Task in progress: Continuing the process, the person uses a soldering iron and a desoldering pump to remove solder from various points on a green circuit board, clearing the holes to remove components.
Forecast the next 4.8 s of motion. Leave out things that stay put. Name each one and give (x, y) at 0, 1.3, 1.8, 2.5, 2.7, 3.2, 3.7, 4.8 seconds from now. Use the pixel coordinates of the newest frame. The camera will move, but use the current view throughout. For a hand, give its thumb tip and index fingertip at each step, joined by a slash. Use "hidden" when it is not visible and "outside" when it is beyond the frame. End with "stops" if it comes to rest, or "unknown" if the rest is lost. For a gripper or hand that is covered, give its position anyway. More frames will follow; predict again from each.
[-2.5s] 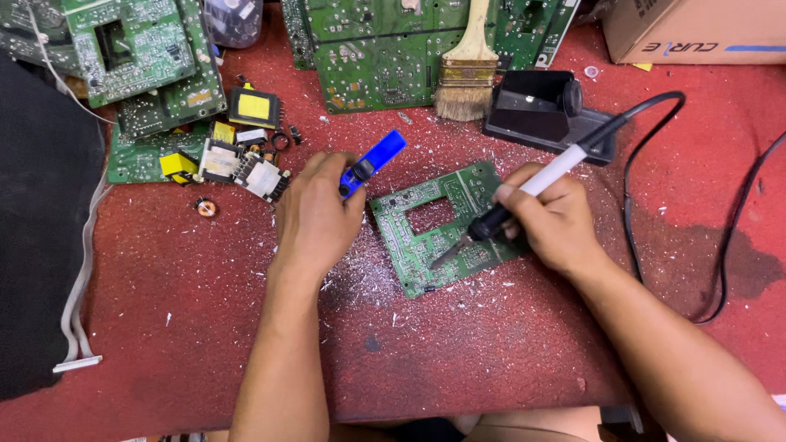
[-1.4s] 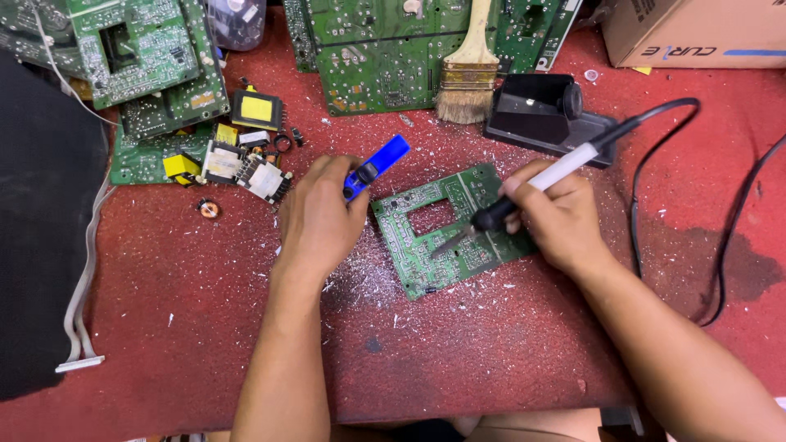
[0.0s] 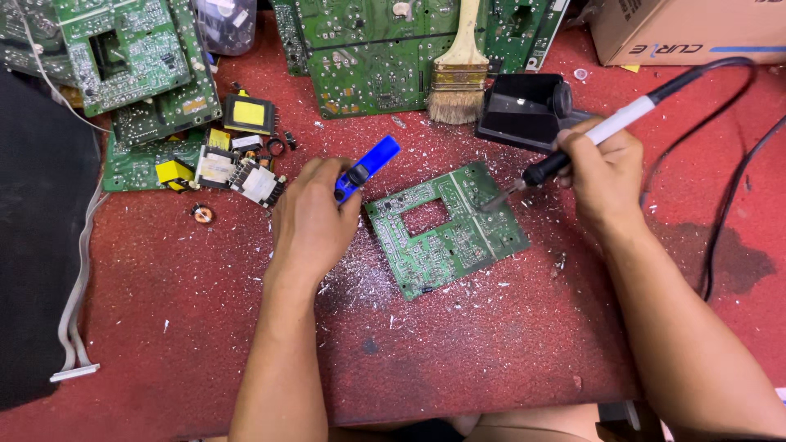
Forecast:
white and black soldering iron: (580, 145) (596, 139) (573, 147) (563, 149) (591, 136) (540, 166) (517, 184) (586, 135)
blue desoldering pump: (348, 184) (348, 186) (348, 186) (347, 187) (348, 188) (352, 188) (358, 190) (371, 172)
left hand: (351, 195)/(351, 170) (355, 194)/(346, 167) (350, 197)/(351, 172) (352, 198)/(353, 174) (352, 197)/(353, 174) (354, 199)/(354, 175) (373, 195)/(361, 170) (374, 187)/(374, 157)
right hand: (567, 136)/(562, 143) (580, 129)/(573, 134) (552, 141)/(552, 147) (544, 143)/(541, 149) (570, 126)/(564, 133) (520, 158)/(516, 165) (497, 180)/(494, 183) (569, 120)/(562, 129)

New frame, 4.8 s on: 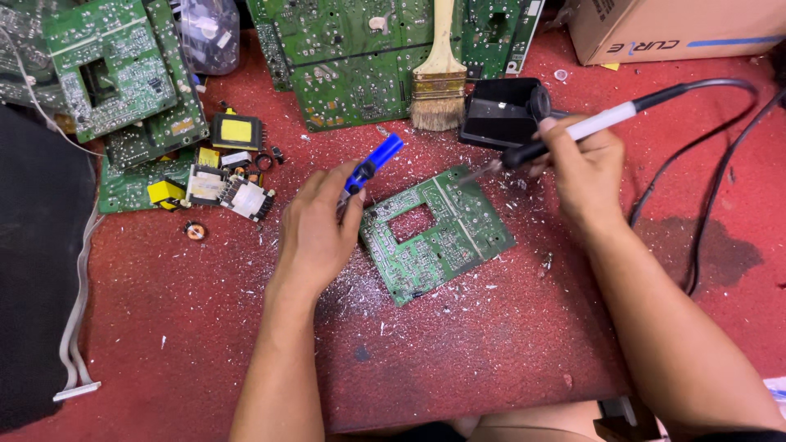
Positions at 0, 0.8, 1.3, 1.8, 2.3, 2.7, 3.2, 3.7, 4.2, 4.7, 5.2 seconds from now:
white and black soldering iron: (565, 136) (529, 152) (477, 199) (472, 208) (474, 207) (475, 207) (474, 215) (474, 216) (502, 184) (505, 180) (502, 206)
blue desoldering pump: (355, 183) (267, 161) (267, 164) (277, 165) (284, 165) (284, 166) (287, 165) (297, 165) (329, 166) (375, 218) (380, 231)
left hand: (358, 197)/(357, 168) (277, 160)/(269, 144) (242, 163)/(275, 132) (257, 166)/(283, 134) (271, 167)/(297, 138) (270, 168)/(296, 137) (272, 169)/(297, 138) (295, 169)/(305, 137) (338, 172)/(352, 152) (382, 207)/(390, 222) (390, 205)/(372, 232)
right hand: (548, 122)/(541, 131) (507, 146)/(503, 145) (452, 207)/(446, 191) (443, 216)/(440, 201) (446, 215)/(441, 201) (447, 214)/(442, 202) (443, 220)/(441, 209) (447, 220)/(442, 210) (469, 186)/(464, 174) (478, 190)/(477, 152) (460, 235)/(466, 191)

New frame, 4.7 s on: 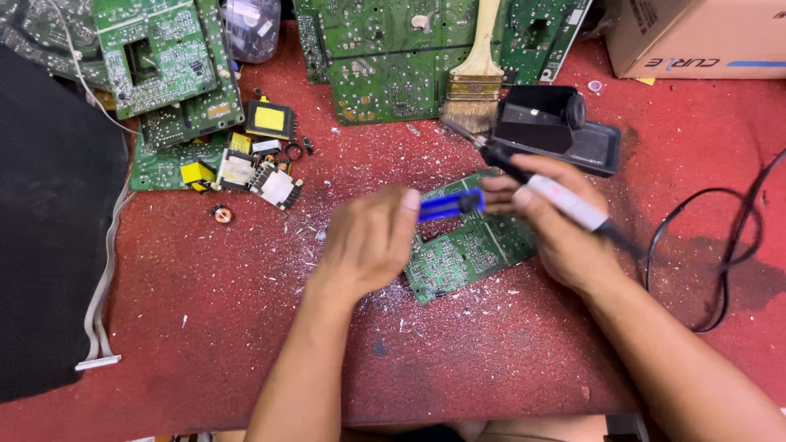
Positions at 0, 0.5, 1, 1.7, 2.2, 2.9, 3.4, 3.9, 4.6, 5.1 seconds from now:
white and black soldering iron: (540, 185) (534, 211) (537, 223) (549, 212) (522, 224) (526, 233) (573, 189) (648, 142) (629, 144) (618, 159)
blue desoldering pump: (405, 214) (409, 227) (435, 240) (399, 226) (418, 243) (430, 240) (412, 227) (338, 186) (386, 201) (374, 193)
left hand: (414, 203)/(418, 219) (424, 202)/(400, 227) (470, 227)/(440, 231) (444, 227)/(401, 226) (495, 256)/(427, 248) (492, 267)/(433, 240) (438, 232)/(408, 241) (307, 169)/(370, 196) (381, 170)/(407, 221) (360, 162)/(399, 205)
right hand: (511, 193)/(513, 155) (488, 238)/(498, 194) (475, 241)/(502, 206) (504, 253)/(517, 195) (467, 247)/(485, 209) (475, 252)/(490, 218) (540, 203)/(547, 169) (642, 125)/(608, 132) (599, 131)/(590, 140) (583, 148)/(573, 163)

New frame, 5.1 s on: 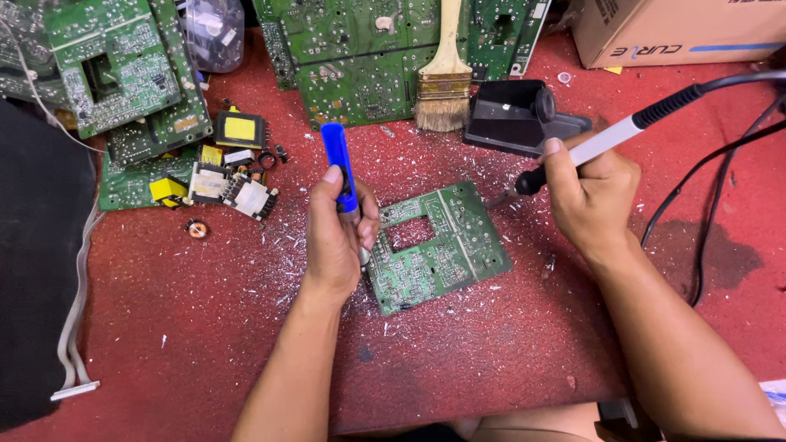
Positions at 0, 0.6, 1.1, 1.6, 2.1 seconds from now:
white and black soldering iron: (587, 151) (569, 144) (554, 151) (553, 153) (544, 164)
blue desoldering pump: (348, 199) (295, 196) (341, 206) (359, 213) (353, 213)
left hand: (331, 169)/(374, 209) (252, 183)/(322, 200) (293, 178)/(361, 217) (335, 189)/(390, 231) (328, 190)/(383, 231)
right hand: (553, 141)/(544, 157) (549, 132)/(533, 139) (529, 140)/(529, 159) (524, 144)/(524, 162) (511, 160)/(515, 177)

